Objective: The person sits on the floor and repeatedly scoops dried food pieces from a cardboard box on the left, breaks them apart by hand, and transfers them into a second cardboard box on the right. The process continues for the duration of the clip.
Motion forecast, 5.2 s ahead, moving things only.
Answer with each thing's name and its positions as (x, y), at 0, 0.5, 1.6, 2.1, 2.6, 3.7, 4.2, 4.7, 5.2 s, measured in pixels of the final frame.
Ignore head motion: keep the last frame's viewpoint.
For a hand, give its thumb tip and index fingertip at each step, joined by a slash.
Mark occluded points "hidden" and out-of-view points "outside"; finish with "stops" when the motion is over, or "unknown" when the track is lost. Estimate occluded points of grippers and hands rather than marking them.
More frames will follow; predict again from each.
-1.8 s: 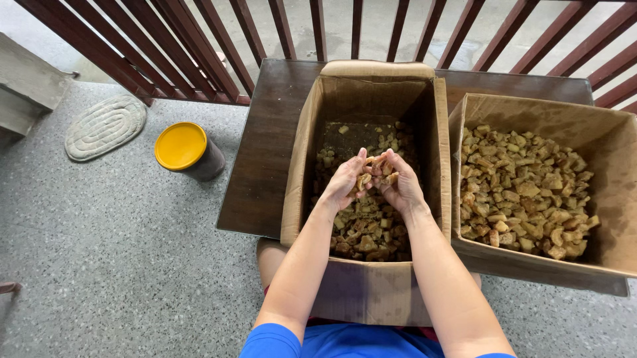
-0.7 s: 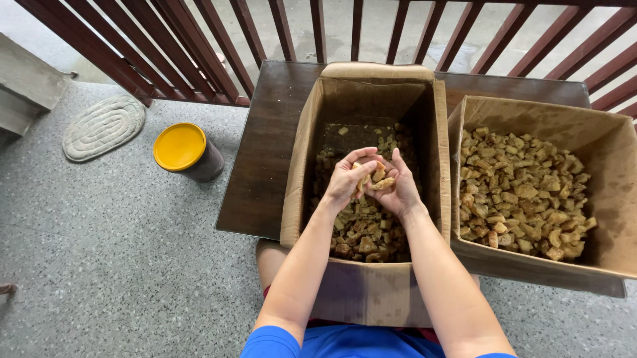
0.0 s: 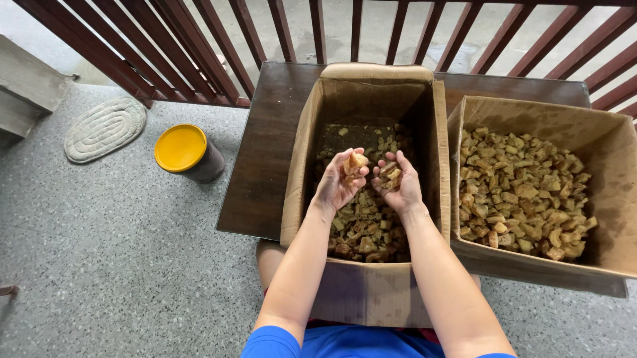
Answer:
handful of dried food pieces: (390, 176) (376, 175) (386, 173) (390, 170) (390, 170) (389, 171) (401, 166) (398, 167) (394, 165)
left hand: (349, 149)/(361, 151) (364, 154)/(370, 153) (362, 154)/(367, 146) (351, 149)/(353, 140) (359, 161)/(358, 153) (386, 181)/(384, 146) (372, 187)/(361, 167) (370, 208)/(366, 203) (353, 160)/(360, 153)
right hand: (400, 152)/(388, 155) (376, 159)/(373, 152) (407, 151)/(383, 149) (402, 160)/(385, 144) (404, 159)/(384, 144) (407, 153)/(386, 148) (417, 148)/(402, 144) stops

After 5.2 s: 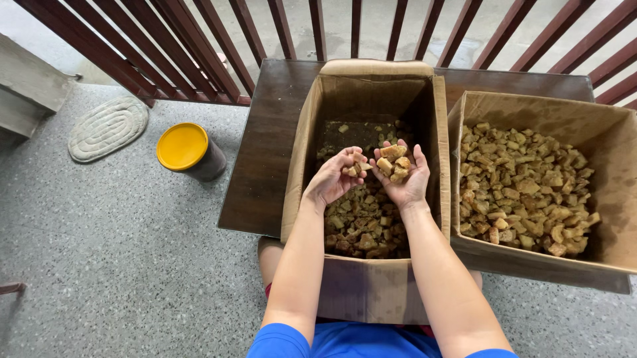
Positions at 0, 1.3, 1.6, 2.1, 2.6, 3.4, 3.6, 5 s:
handful of dried food pieces: (393, 163) (395, 163) (391, 164) (395, 165) (389, 174) (387, 167) (388, 169) (525, 176)
small handful of dried food pieces: (355, 168) (367, 168) (361, 180) (356, 171) (348, 165) (338, 157) (342, 156) hidden
left hand: (352, 158)/(359, 152) (370, 159)/(373, 164) (373, 161)/(371, 169) (359, 156)/(363, 153) (391, 155)/(395, 157) (325, 141)/(338, 134) (323, 137)/(344, 130) (524, 158)/(513, 151)
right hand: (419, 146)/(400, 142) (423, 147)/(400, 141) (420, 148)/(396, 143) (426, 152)/(405, 144) (405, 156)/(382, 147) (411, 154)/(394, 144) (412, 155)/(395, 146) (555, 170)/(535, 160)

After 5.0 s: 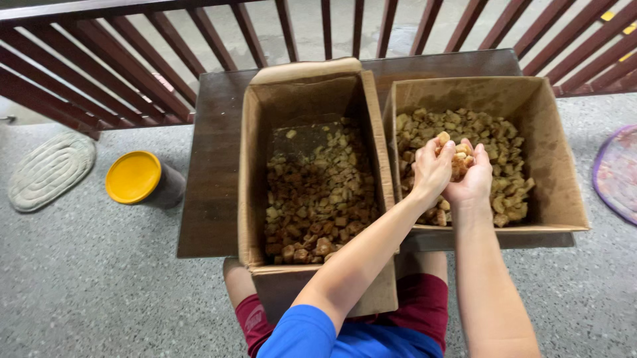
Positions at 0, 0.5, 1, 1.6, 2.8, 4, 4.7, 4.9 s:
handful of dried food pieces: (457, 158) (490, 153) hidden hidden hidden hidden hidden hidden
handful of dried food pieces: hidden hidden hidden hidden (304, 185) (311, 182) (331, 175) (333, 181)
left hand: (450, 143)/(441, 137) (488, 107)/(484, 117) (403, 111)/(408, 105) (386, 248)/(388, 233) (291, 166)/(311, 163) (308, 171)/(317, 160) (291, 178)/(295, 157) (294, 169)/(300, 159)
right hand: (481, 148)/(463, 142) (541, 113)/(516, 118) (507, 117)/(513, 115) (366, 165)/(367, 160) (345, 162)/(327, 168) (338, 158)/(326, 167) (338, 168)/(332, 159) (336, 162)/(325, 164)

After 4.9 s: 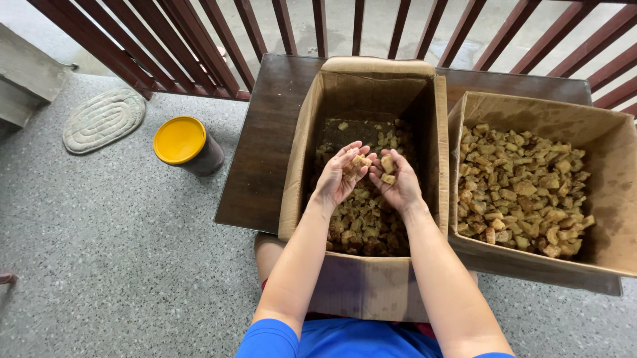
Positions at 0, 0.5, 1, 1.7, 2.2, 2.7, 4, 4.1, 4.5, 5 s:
left hand: (355, 150)/(360, 141) (344, 145)/(350, 137) (350, 144)/(352, 141) (347, 148)/(353, 135) (357, 152)/(354, 138) (349, 143)/(348, 136) (338, 158)/(336, 137) (341, 159)/(339, 136) (356, 150)/(356, 135) (365, 156)/(359, 135)
right hand: (395, 151)/(383, 151) (403, 148)/(384, 150) (413, 144)/(390, 139) (417, 146)/(388, 141) (401, 150)/(385, 149) (401, 149)/(380, 146) (407, 147)/(393, 149) (405, 147)/(394, 149) (407, 150)/(388, 148) (410, 151)/(387, 149)

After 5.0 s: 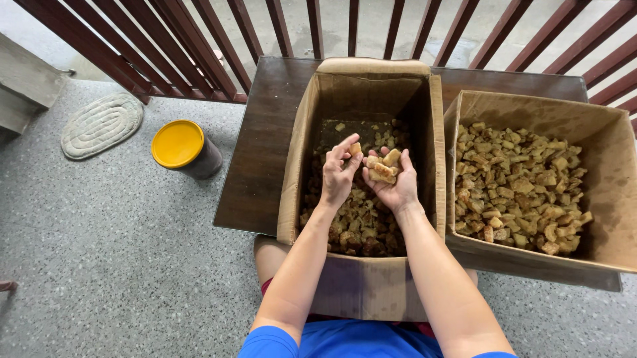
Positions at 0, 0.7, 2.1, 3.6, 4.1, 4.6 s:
handful of dried food pieces: (384, 167) (381, 168) (398, 166) (393, 162) (385, 168) (393, 165)
left hand: (363, 157)/(356, 137) (378, 172)/(379, 157) (343, 146)/(358, 140) (343, 156)/(345, 147) (371, 166)/(373, 150) (343, 155)/(351, 148)
right hand: (407, 152)/(384, 150) (398, 150)/(368, 153) (420, 150)/(400, 148) (417, 150)/(403, 136) (406, 152)/(382, 143) (417, 153)/(400, 142)

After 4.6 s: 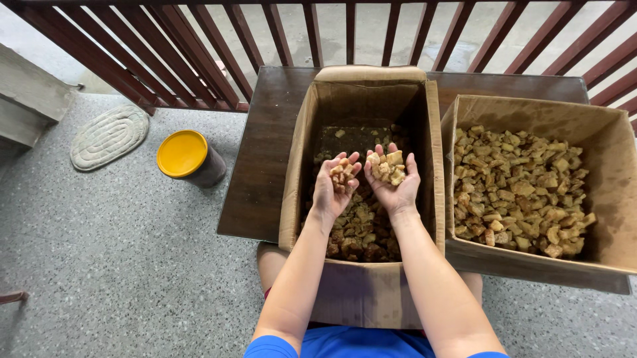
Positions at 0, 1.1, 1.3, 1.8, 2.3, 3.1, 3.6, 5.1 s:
handful of dried food pieces: (387, 167) (374, 173) (380, 169) (381, 169) (375, 173) (492, 149) hidden hidden
small handful of dried food pieces: (342, 174) (346, 176) (336, 175) (343, 174) (336, 175) (327, 177) (332, 177) (369, 182)
left hand: (337, 158)/(345, 152) (355, 163)/(354, 149) (329, 157)/(335, 147) (342, 160)/(342, 151) (359, 168)/(360, 156) (321, 157)/(325, 158) (322, 160)/(330, 157) (366, 170)/(371, 161)
right hand: (411, 155)/(394, 145) (387, 159)/(367, 153) (394, 154)/(379, 147) (400, 155)/(382, 144) (388, 157)/(367, 150) (516, 142)/(498, 130) (509, 120)/(500, 117) (388, 155)/(357, 157)

